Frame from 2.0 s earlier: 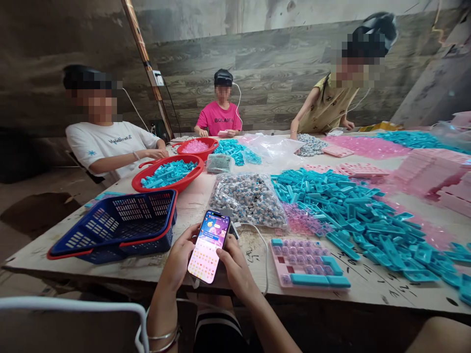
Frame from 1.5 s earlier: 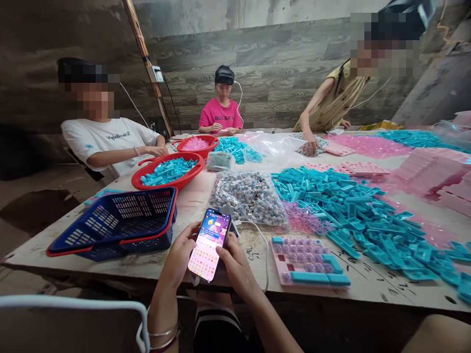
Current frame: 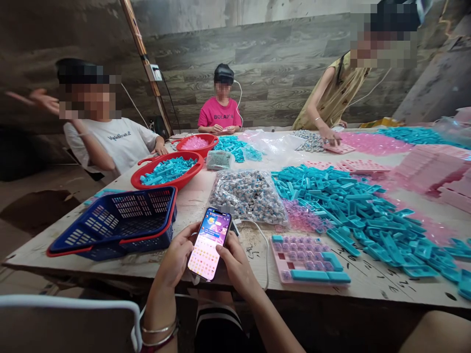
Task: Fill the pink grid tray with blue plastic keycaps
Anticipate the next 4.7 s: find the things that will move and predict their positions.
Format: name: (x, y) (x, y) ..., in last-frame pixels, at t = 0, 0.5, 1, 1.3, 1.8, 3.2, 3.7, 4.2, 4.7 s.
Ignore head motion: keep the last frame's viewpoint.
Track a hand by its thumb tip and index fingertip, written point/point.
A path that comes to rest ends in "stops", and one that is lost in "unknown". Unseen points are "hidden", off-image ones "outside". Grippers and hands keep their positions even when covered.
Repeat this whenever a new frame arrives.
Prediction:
left hand: (198, 247)/(204, 223) (199, 251)/(205, 223) (201, 242)/(203, 223) (201, 242)/(203, 223) (201, 244)/(204, 224) (207, 248)/(205, 222) (207, 247)/(205, 222) (204, 240)/(204, 222) (204, 229)/(204, 225)
right hand: (218, 245)/(212, 237) (219, 245)/(212, 236) (219, 244)/(212, 237) (219, 245)/(212, 237) (219, 247)/(212, 238) (221, 247)/(212, 239) (221, 247)/(213, 239) (216, 255)/(212, 238) (218, 257)/(211, 237)

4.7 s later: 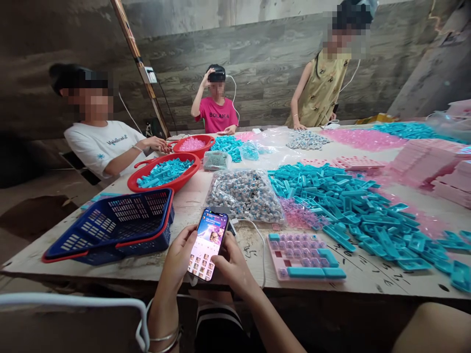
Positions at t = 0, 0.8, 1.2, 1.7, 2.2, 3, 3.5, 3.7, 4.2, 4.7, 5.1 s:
smartphone: (208, 245) (208, 245) (207, 246) (207, 246) (206, 245) (201, 236) (200, 237) stops
white power bank: (231, 229) (231, 229) (230, 230) (229, 234) (228, 234) (220, 234) stops
small blue keycap: hidden hidden hidden hidden hidden hidden hidden hidden hidden (354, 251) (347, 263)
left hand: (200, 230)/(201, 226) (205, 235)/(201, 228) (199, 231)/(201, 228) (203, 242)/(202, 226) (202, 239)/(201, 225) (211, 244)/(197, 216) unknown
right hand: (215, 258)/(208, 237) (219, 252)/(209, 239) (224, 239)/(208, 236) (221, 240)/(212, 238) (221, 239)/(211, 240) (229, 237)/(225, 227) unknown

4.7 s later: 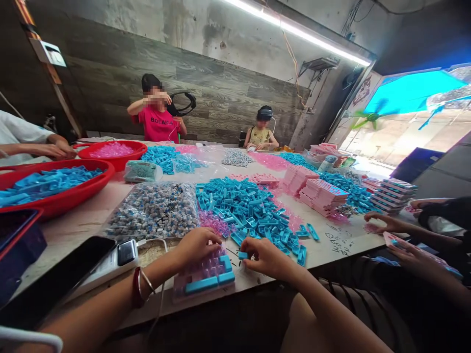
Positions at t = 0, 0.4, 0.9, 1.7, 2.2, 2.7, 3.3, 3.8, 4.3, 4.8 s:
small blue keycap: (243, 255) (240, 266) (241, 264) (247, 270) (233, 253) (217, 251) hidden hidden hidden hidden
left hand: (221, 245)/(224, 247) (217, 256)/(220, 256) (217, 248)/(219, 245) (216, 249)/(218, 250) (215, 248)/(219, 249) (217, 256)/(217, 254) (221, 254)/(219, 259) (219, 254)/(218, 256) stops
right hand: (248, 260)/(241, 256) (245, 271)/(240, 267) (248, 268)/(242, 265) (252, 276)/(239, 266) (239, 258)/(231, 251) (224, 255)/(219, 254) (222, 255)/(217, 258) stops

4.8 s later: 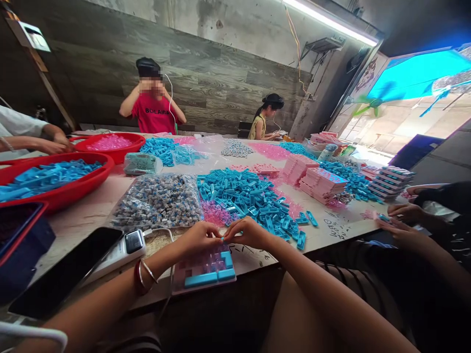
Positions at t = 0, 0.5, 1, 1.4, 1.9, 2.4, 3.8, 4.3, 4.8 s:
left hand: (222, 242)/(220, 244) (222, 242)/(219, 247) (220, 242)/(214, 251) (222, 236)/(224, 236) (220, 233)/(219, 233) (220, 233)/(218, 238) (174, 208)/(181, 202) stops
right hand: (225, 243)/(223, 244) (224, 244)/(224, 245) (225, 244)/(223, 248) (237, 220)/(234, 219) (251, 214)/(242, 213) (249, 224)/(239, 221) (250, 220)/(243, 218) (251, 219)/(246, 216) (248, 217)/(247, 216)

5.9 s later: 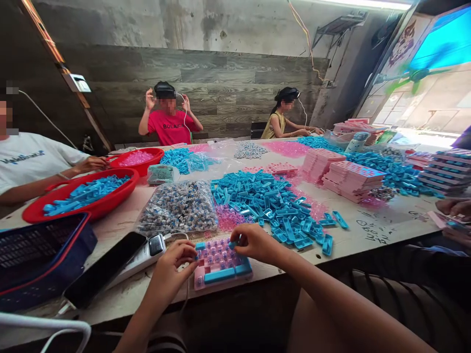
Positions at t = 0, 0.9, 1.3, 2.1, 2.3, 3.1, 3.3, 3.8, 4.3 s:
right hand: (239, 248)/(232, 245) (239, 248)/(232, 245) (239, 248)/(233, 246) (239, 248)/(233, 245) (239, 248)/(233, 246) (240, 248)/(234, 245) (238, 248)/(232, 245) (210, 260)/(208, 258) (204, 265)/(204, 261)

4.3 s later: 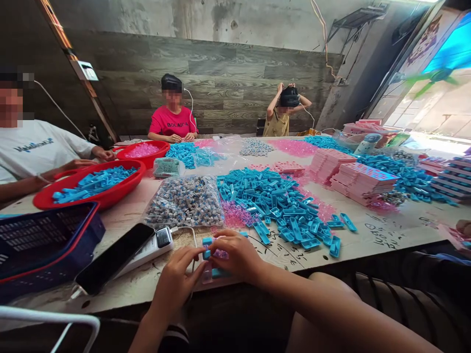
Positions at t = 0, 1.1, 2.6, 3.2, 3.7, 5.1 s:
pink grid tray: (223, 258) (224, 261) (229, 253) stops
left hand: (205, 262)/(206, 250) (205, 258)/(208, 260) (206, 247)/(208, 243) (220, 251)/(226, 238) stops
right hand: (211, 259)/(211, 255) (211, 261)/(210, 263) (264, 211)/(260, 207) (267, 206)/(260, 199) (266, 210)/(255, 195) (278, 201)/(277, 188)

